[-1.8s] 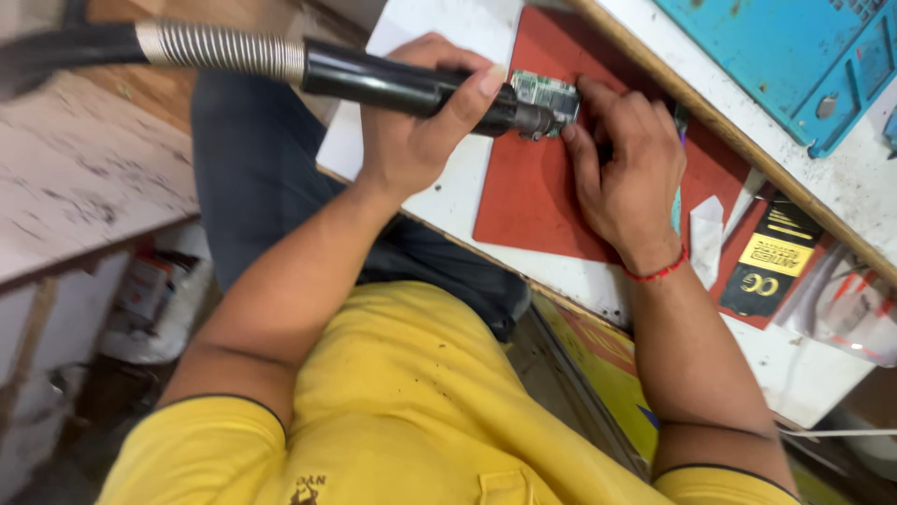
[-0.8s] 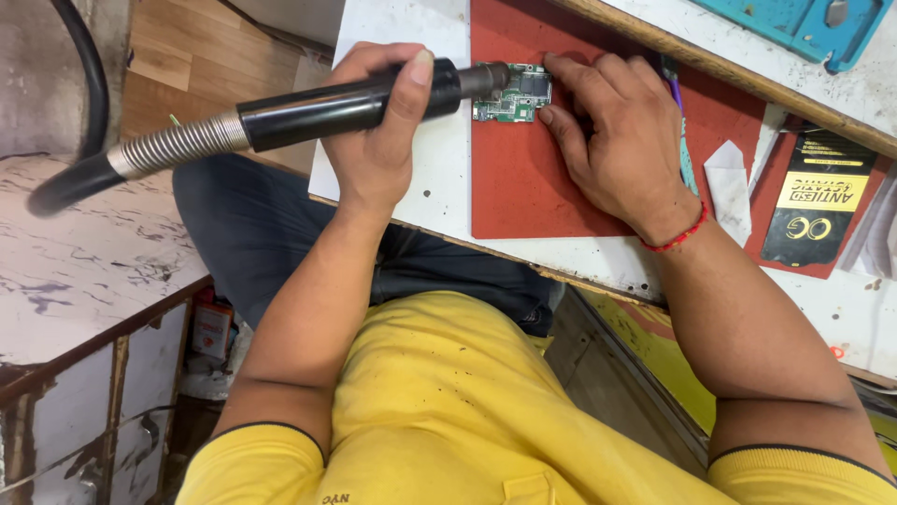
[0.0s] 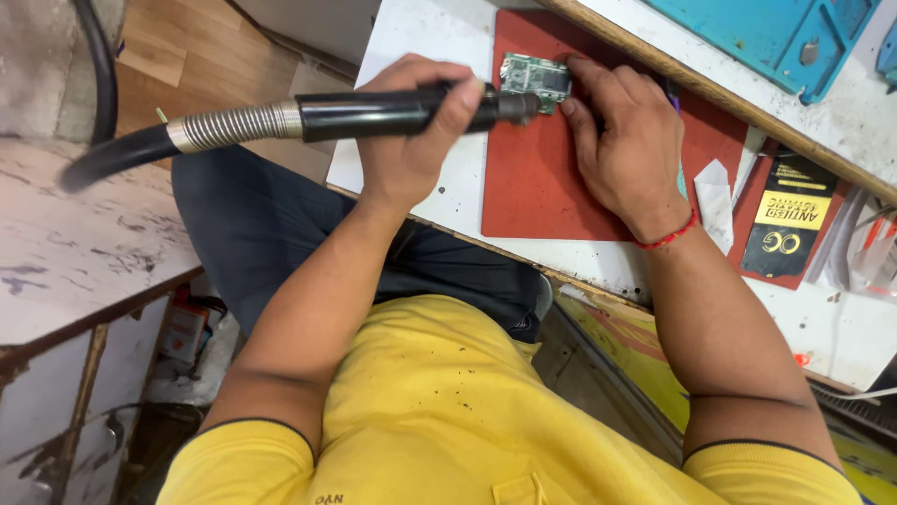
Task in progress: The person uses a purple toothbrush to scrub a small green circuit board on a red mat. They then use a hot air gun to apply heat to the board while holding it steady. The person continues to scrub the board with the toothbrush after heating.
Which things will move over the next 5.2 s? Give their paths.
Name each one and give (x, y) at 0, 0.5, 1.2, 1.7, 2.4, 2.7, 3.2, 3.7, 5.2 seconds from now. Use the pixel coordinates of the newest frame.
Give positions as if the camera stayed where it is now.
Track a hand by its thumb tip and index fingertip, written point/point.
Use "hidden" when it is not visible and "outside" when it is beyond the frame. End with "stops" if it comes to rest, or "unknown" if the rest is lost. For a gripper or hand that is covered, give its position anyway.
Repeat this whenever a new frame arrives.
black hot air gun with metal spring: (357, 114) (353, 109) (343, 107) (356, 113) (371, 123) (357, 116) (377, 93) (362, 113) (349, 109)
left hand: (468, 78)/(459, 65) (477, 90)/(466, 72) (467, 84)/(455, 63) (489, 98)/(468, 69) (485, 102)/(466, 73) (474, 83)/(457, 60) (488, 81)/(474, 62) (470, 88)/(457, 72) (471, 95)/(456, 80)

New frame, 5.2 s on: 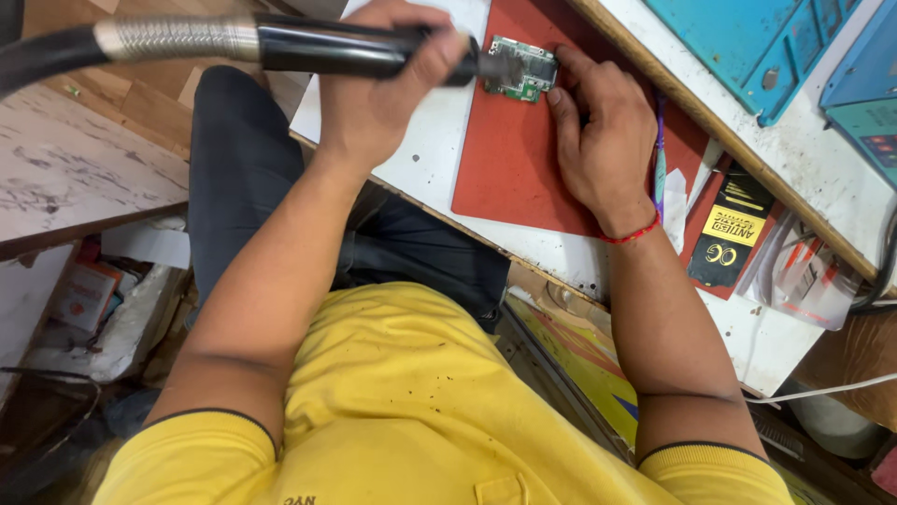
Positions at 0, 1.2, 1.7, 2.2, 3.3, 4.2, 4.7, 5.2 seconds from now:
black hot air gun with metal spring: (325, 48) (316, 68) (315, 55) (320, 53) (326, 72) (323, 44) (306, 43) (297, 33)
small green circuit board: (520, 69) (512, 84) (505, 87) (512, 81) (498, 82) (495, 63) stops
left hand: (462, 58)/(448, 39) (419, 70)/(408, 53) (414, 41)/(410, 29) (435, 52)/(425, 34) (433, 60)/(422, 41) (443, 44)/(425, 27) (434, 26)/(419, 15) (431, 30)/(412, 12)
right hand: (554, 91)/(559, 49) (538, 113)/(547, 72) (534, 104)/(543, 62) (539, 105)/(550, 65) (531, 103)/(540, 65) (531, 94)/(534, 62) (529, 87)/(534, 54) (529, 87)/(530, 49)

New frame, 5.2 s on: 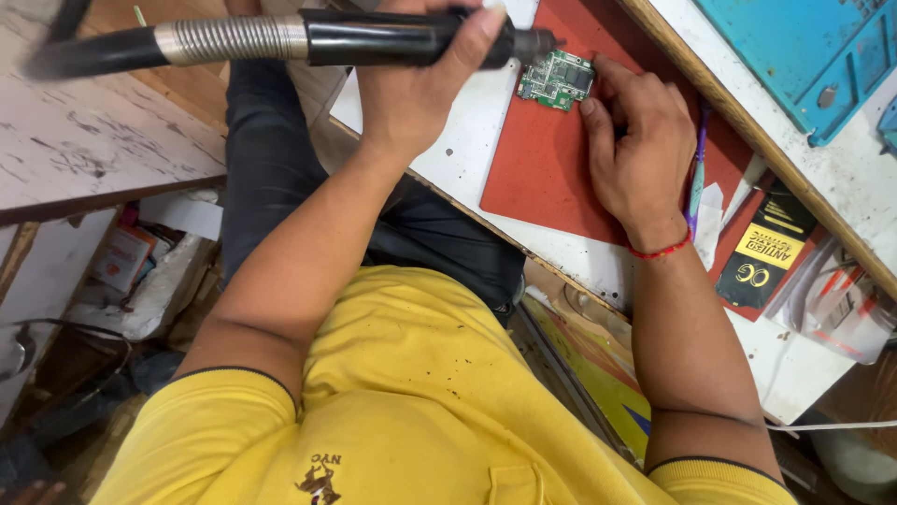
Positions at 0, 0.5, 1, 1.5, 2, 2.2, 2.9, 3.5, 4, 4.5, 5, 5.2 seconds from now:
black hot air gun with metal spring: (364, 38) (386, 57) (399, 82) (387, 60) (371, 49) (372, 50) (393, 62) (386, 58) (378, 62) (398, 69) (385, 48) (397, 70)
left hand: (502, 43)/(481, 23) (517, 64)/(497, 34) (521, 77)/(500, 42) (516, 62)/(488, 21) (504, 54)/(486, 44) (508, 54)/(494, 28) (519, 79)/(504, 44) (514, 62)/(496, 35) (512, 69)/(493, 39) (519, 74)/(500, 42) (512, 59)/(494, 29) (521, 79)/(504, 43)
right hand: (588, 105)/(595, 66) (591, 102)/(600, 66) (594, 102)/(601, 65) (588, 97)/(610, 35) (585, 98)/(597, 55) (594, 98)/(605, 57) stops

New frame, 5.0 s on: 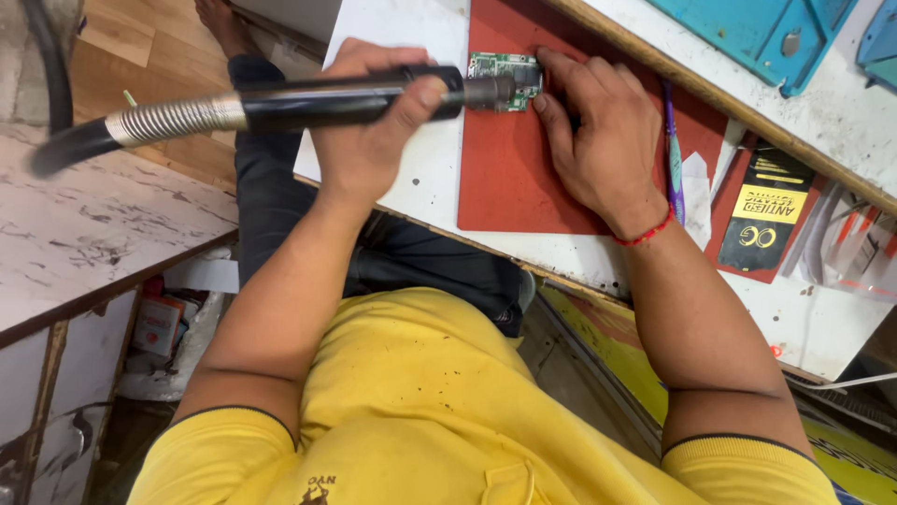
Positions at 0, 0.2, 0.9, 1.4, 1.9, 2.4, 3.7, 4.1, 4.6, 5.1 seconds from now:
black hot air gun with metal spring: (311, 104) (327, 122) (331, 115) (330, 118) (330, 126) (330, 116) (309, 109) (316, 113) (311, 105) (320, 105)
left hand: (434, 85)/(415, 58) (447, 103)/(426, 70) (451, 101)/(430, 75) (450, 102)/(428, 70) (441, 101)/(425, 75) (450, 103)/(434, 77) (433, 84)/(414, 58) (440, 87)/(421, 65) (426, 88)/(419, 67) (444, 93)/(422, 71)

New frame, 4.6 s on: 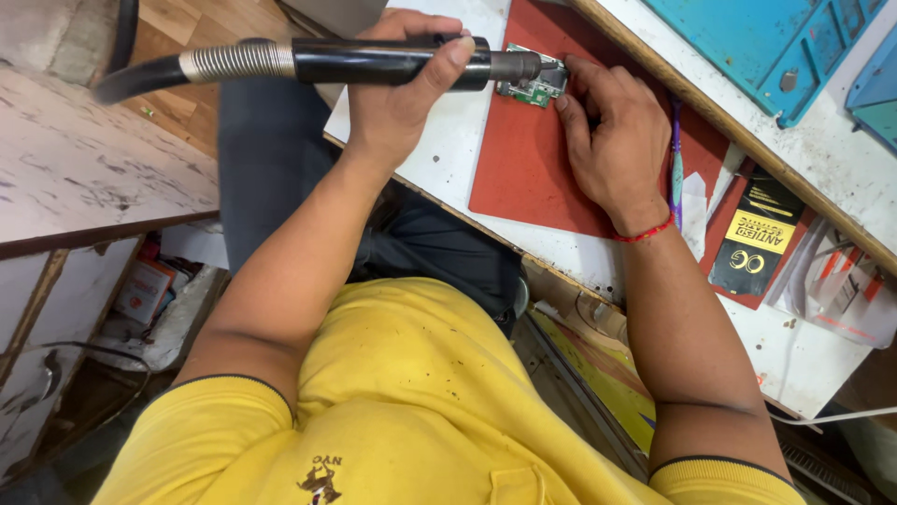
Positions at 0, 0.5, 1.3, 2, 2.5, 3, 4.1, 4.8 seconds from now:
black hot air gun with metal spring: (359, 62) (366, 65) (365, 84) (373, 87) (357, 76) (351, 62) (367, 77) (368, 68)
left hand: (468, 62)/(461, 45) (482, 71)/(464, 50) (482, 68)/(463, 41) (484, 69)/(465, 47) (471, 64)/(458, 51) (478, 59)/(460, 37) (487, 68)/(465, 46) (488, 64)/(466, 39)
right hand: (560, 101)/(564, 64) (562, 100)/(565, 64) (565, 98)/(569, 60) (563, 96)/(571, 59) (565, 96)/(568, 55) (565, 91)/(568, 56) (567, 92)/(568, 57) (564, 98)/(573, 48)

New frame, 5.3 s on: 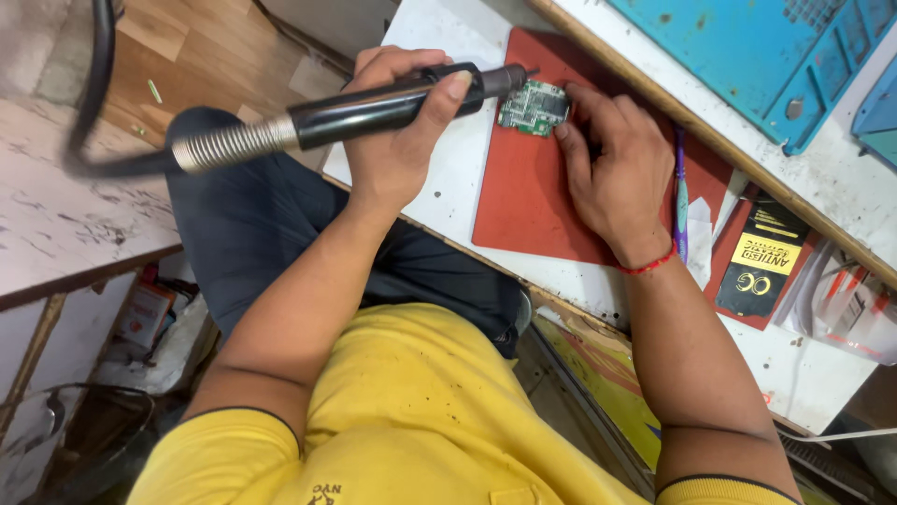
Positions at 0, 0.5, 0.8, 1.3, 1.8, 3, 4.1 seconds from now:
black hot air gun with metal spring: (356, 115) (364, 118) (374, 131) (360, 120) (352, 118) (351, 96) (362, 110)
left hand: (476, 100)/(455, 76) (484, 113)/(461, 90) (486, 114)/(463, 85) (481, 103)/(458, 80) (469, 106)/(454, 86) (450, 94)/(436, 69) (473, 106)/(457, 76)

